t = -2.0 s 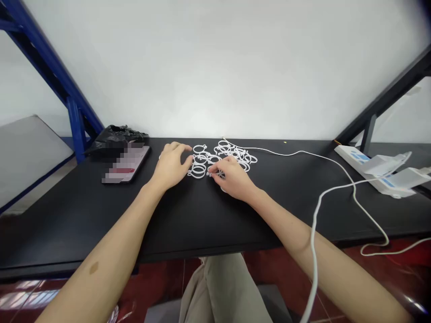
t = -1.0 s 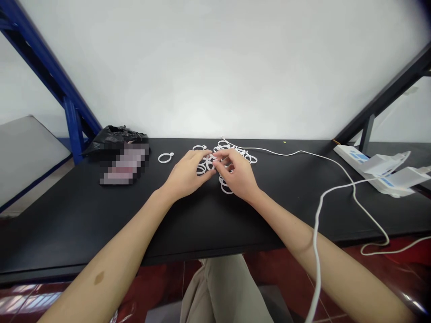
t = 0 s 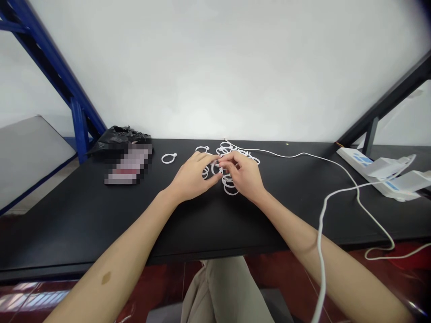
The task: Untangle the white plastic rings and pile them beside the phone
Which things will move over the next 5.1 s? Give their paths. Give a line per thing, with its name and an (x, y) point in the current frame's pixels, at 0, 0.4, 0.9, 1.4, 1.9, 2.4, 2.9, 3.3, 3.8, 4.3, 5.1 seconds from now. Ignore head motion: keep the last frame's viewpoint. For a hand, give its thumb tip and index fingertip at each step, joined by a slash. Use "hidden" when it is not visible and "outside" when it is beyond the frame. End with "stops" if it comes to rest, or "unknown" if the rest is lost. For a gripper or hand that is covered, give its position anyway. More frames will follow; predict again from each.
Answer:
white plastic ring: (215, 168) (175, 148) (169, 155) (171, 156) (171, 156) (171, 156) hidden hidden hidden hidden hidden
white plastic ring: (204, 170) (204, 170) (209, 171) (213, 155) (215, 164) (215, 167) (181, 147) (177, 151) (170, 156) stops
white plastic ring: (204, 174) (204, 174) (204, 174) (204, 174) (204, 174) (204, 174) (204, 174) (213, 169) (214, 156) (216, 166) (218, 167)
left hand: (221, 174)/(222, 162) (181, 152)/(173, 140) (175, 156)/(168, 148) (215, 160)/(215, 154) (218, 173)/(219, 159) (218, 174)/(221, 160) (186, 151)/(180, 138) (186, 154)/(180, 143) (215, 165)/(211, 149) (217, 172)/(219, 160) (220, 174)/(222, 163)
right hand: (221, 161)/(220, 164) (210, 174)/(208, 166) (210, 177)/(209, 179) (213, 166)/(210, 166) (216, 163)/(213, 162) (218, 163)/(216, 167) (212, 169)/(213, 165) (213, 174)/(212, 176) (217, 164)/(213, 166) (215, 165)/(213, 163) (218, 162)/(216, 165)

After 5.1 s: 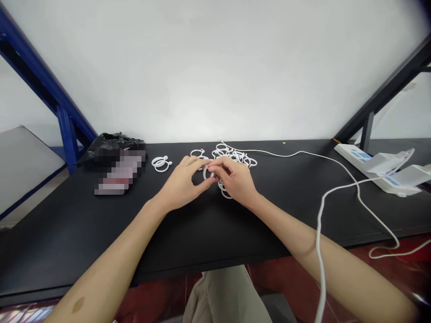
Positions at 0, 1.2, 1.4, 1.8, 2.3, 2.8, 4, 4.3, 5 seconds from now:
white plastic ring: (209, 172) (160, 163) (160, 163) (160, 163) (160, 163) (160, 163) hidden hidden hidden
white plastic ring: hidden (203, 164) (197, 163) (209, 166) (208, 168) (205, 169) (207, 159) (206, 164) (208, 173)
left hand: (214, 178)/(216, 166) (201, 166)/(200, 166) (200, 162)/(202, 165) (210, 172)/(210, 177) (212, 174)/(213, 175) (209, 173)/(209, 160) (206, 168)/(204, 155) (210, 173)/(209, 159) (212, 180)/(214, 164)
right hand: (211, 165)/(209, 169) (208, 170)/(204, 169) (203, 176)/(197, 174) (211, 165)/(211, 152) (212, 162)/(213, 165) (210, 164)/(209, 161) (210, 166)/(208, 164) (207, 169)/(209, 162) (212, 164)/(211, 169)

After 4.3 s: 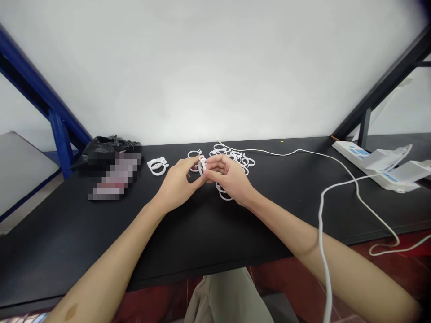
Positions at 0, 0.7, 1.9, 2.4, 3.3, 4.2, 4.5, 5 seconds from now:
white plastic ring: (202, 166) (205, 175) (162, 166) (161, 170) (160, 179) hidden hidden hidden
white plastic ring: hidden (201, 161) (201, 161) (201, 164) (202, 173) (162, 164) hidden hidden
left hand: (207, 175)/(205, 161) (209, 182)/(211, 165) (166, 166)/(157, 152) (183, 164)/(177, 149) (206, 179)/(208, 163) (167, 167)/(160, 156) (169, 164)/(168, 153) (191, 163)/(192, 165)
right hand: (204, 171)/(206, 164) (209, 166)/(207, 170) (194, 182)/(201, 172) (198, 173)/(196, 168) (204, 165)/(205, 168) (202, 170)/(202, 168) (193, 185)/(195, 177) (190, 189)/(186, 173)

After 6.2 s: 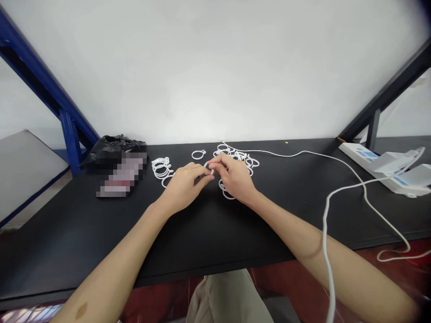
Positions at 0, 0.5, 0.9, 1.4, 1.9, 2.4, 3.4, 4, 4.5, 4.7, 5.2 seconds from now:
white plastic ring: (209, 170) (210, 170) (211, 172) (177, 158) (170, 171) hidden hidden hidden hidden hidden hidden
white plastic ring: (198, 154) (198, 154) (198, 154) (198, 154) (198, 156) (200, 166) (207, 168) (196, 161) (162, 162) hidden hidden
white plastic ring: hidden hidden hidden hidden hidden hidden hidden hidden (227, 176) (225, 176) (209, 180)
left hand: (212, 176)/(211, 180) (212, 177)/(211, 182) (213, 177)/(211, 182) (187, 164)/(183, 169) (165, 156)/(166, 162) (200, 159)/(201, 158) (215, 178)/(210, 186) (202, 166)/(197, 171) (175, 172)/(170, 177) (176, 165)/(170, 172) (208, 170)/(208, 175)
right hand: (212, 162)/(209, 167) (212, 163)/(210, 168) (213, 164)/(210, 170) (212, 165)/(211, 161) (200, 160)/(199, 159) (206, 174)/(206, 175) (214, 164)/(207, 167) (216, 159)/(214, 155) (227, 172)/(226, 173) (227, 177)/(224, 178) (213, 171)/(213, 171)

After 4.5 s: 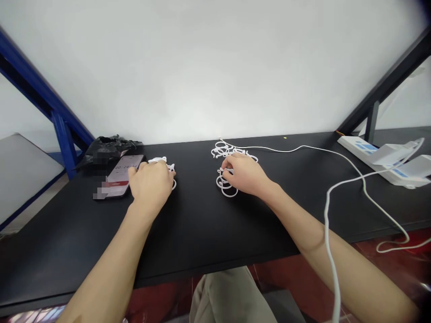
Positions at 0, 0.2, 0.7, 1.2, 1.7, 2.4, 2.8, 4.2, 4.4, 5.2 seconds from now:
white plastic ring: (225, 174) (224, 174) (207, 178) (199, 178) (206, 171) (170, 168) hidden hidden hidden hidden
white plastic ring: hidden hidden hidden hidden hidden (220, 172) (219, 174) (209, 175) (202, 168) (163, 162)
left hand: (173, 171)/(167, 176) (173, 165)/(167, 172) (206, 169)/(206, 174) (203, 165)/(204, 172) (213, 172)/(209, 162) (173, 168)/(166, 161) (166, 157)/(167, 155) (213, 179)/(212, 170) (210, 173)/(205, 161) (174, 172)/(165, 165)
right hand: (225, 170)/(224, 171) (226, 174)/(223, 176) (211, 170)/(210, 170) (201, 173)/(199, 171) (212, 162)/(210, 167) (213, 172)/(226, 178) (221, 178)/(220, 179) (208, 166)/(209, 172) (209, 160)/(209, 154) (221, 170)/(220, 168)

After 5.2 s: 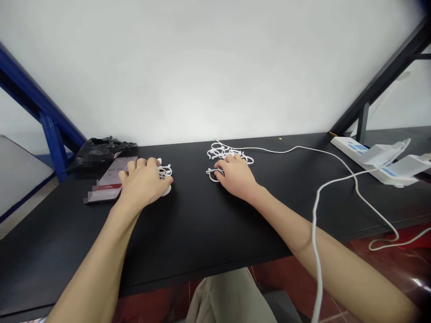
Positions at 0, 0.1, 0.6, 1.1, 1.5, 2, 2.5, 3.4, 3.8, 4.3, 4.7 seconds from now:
white plastic ring: (215, 175) (214, 177) (204, 167) (200, 170) (201, 173) (196, 167) (153, 163) hidden hidden hidden hidden
white plastic ring: hidden hidden hidden hidden hidden hidden (224, 166) (203, 165) (199, 172) (205, 177) (202, 175)
left hand: (169, 174)/(160, 167) (172, 170)/(166, 162) (210, 174)/(208, 163) (209, 178)/(203, 165) (209, 178)/(206, 165) (203, 171)/(198, 157) (160, 166)/(149, 161) (204, 178)/(201, 157) (205, 177)/(204, 162) (213, 182)/(204, 175) (211, 178)/(204, 168)
right hand: (216, 171)/(216, 169) (217, 169)/(216, 172) (204, 165)/(207, 167) (207, 160)/(201, 157) (204, 164)/(204, 169) (205, 159)/(204, 157) (228, 157)/(230, 159) (213, 169)/(207, 173) (208, 171)/(201, 168) (204, 167)/(204, 174) (204, 165)/(202, 165)

